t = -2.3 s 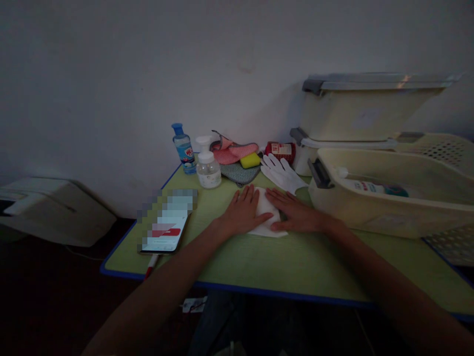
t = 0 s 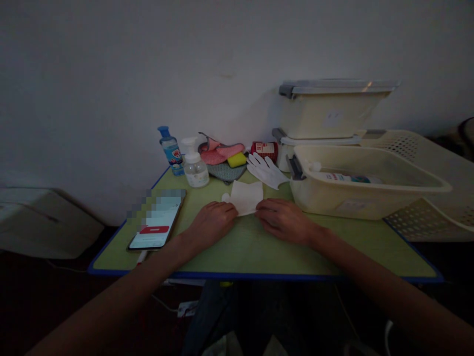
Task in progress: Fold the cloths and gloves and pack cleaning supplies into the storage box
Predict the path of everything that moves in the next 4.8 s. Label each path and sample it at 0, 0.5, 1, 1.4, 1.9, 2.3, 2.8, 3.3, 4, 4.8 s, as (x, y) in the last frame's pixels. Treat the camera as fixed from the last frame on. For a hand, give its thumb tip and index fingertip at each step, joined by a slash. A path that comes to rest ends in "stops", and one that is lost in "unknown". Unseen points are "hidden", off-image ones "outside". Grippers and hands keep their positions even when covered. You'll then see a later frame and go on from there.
stacked pair of white gloves: (246, 199) (245, 187) (248, 194) (255, 250) (247, 221) (248, 215) stops
left hand: (232, 215)/(234, 218) (231, 178)/(234, 180) (233, 177)/(237, 179) (239, 215)/(242, 216) (234, 198)/(236, 199) (232, 192)/(236, 188) (254, 204)/(258, 196) (258, 213)/(258, 196) (258, 209)/(258, 194) (253, 220)/(256, 199)
right hand: (260, 218)/(256, 218) (262, 181)/(269, 177) (270, 180)/(284, 172) (273, 211)/(286, 200) (257, 199)/(259, 192) (256, 194)/(256, 189) (261, 196)/(263, 194) (261, 204)/(263, 198) (261, 207)/(262, 196) (191, 203)/(176, 206)

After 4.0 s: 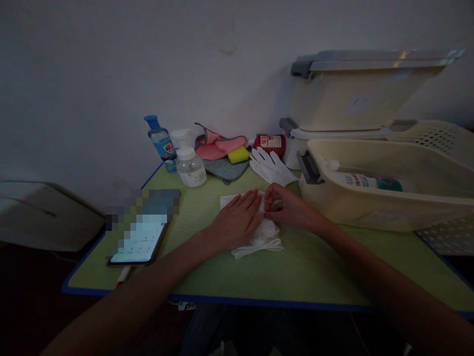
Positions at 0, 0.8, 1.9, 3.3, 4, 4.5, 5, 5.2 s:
left hand: (262, 216)/(262, 197) (255, 227)/(260, 202) (266, 225)/(262, 198) unknown
right hand: (265, 214)/(267, 200) (184, 208)/(166, 211) (271, 215)/(274, 220) (270, 222)/(281, 229) (277, 228)/(283, 232) (274, 232)/(274, 237) (276, 232)/(276, 239) (277, 227)/(273, 234)

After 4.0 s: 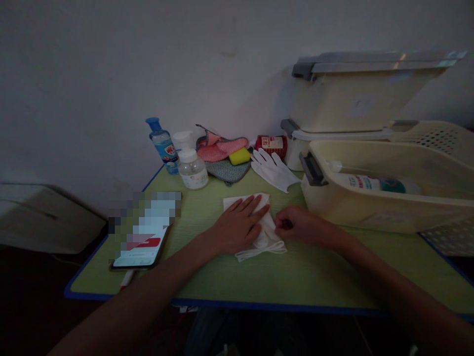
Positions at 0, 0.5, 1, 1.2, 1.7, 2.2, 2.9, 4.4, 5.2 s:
right hand: (280, 230)/(286, 234) (278, 235)/(277, 240) (280, 235)/(279, 242) (280, 230)/(277, 237) (282, 235)/(280, 244) (280, 235)/(277, 243) (282, 236)/(274, 239) (270, 239)/(264, 243) (273, 244)/(277, 251)

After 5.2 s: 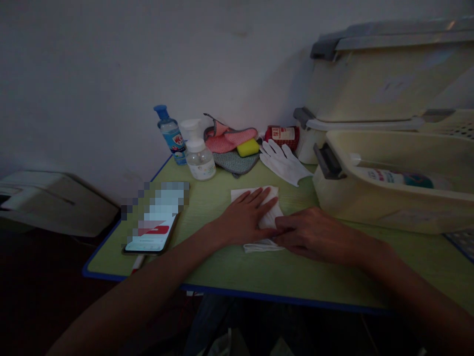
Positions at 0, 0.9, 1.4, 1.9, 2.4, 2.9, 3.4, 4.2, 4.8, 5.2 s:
right hand: (282, 238)/(285, 245) (280, 227)/(286, 229) (281, 230)/(284, 232) (279, 232)/(264, 189) (279, 232)/(260, 186) (276, 234)/(260, 186) (274, 232)/(260, 197) (274, 232)/(260, 198) (278, 230)/(260, 198) (270, 218)/(257, 197)

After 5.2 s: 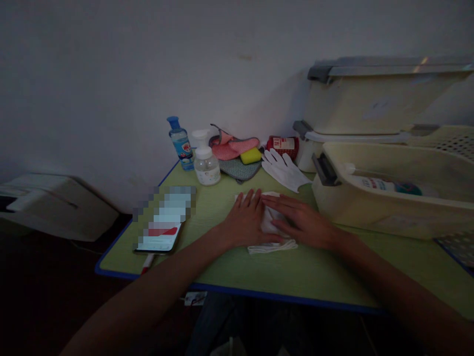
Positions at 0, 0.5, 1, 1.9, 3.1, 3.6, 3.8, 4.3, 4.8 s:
left hand: (285, 241)/(267, 195) (285, 241)/(266, 195) (283, 235)/(274, 197) (250, 253)/(254, 231) (249, 248)/(252, 246) (247, 245)/(255, 225) (249, 244)/(256, 233) (249, 242)/(256, 238) (252, 242)/(256, 241)
right hand: (272, 221)/(260, 201) (272, 225)/(260, 202) (272, 226)/(261, 206) (273, 229)/(267, 223) (268, 241)/(267, 236) (269, 243)/(267, 235) stops

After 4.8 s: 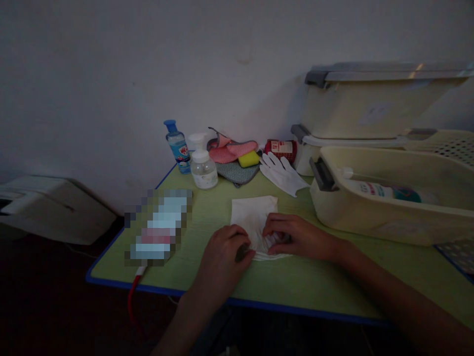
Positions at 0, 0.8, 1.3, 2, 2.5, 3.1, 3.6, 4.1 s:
left hand: (249, 248)/(252, 248) (250, 240)/(257, 245) (250, 248)/(255, 250) (237, 243)/(245, 237) (233, 235)/(241, 233) stops

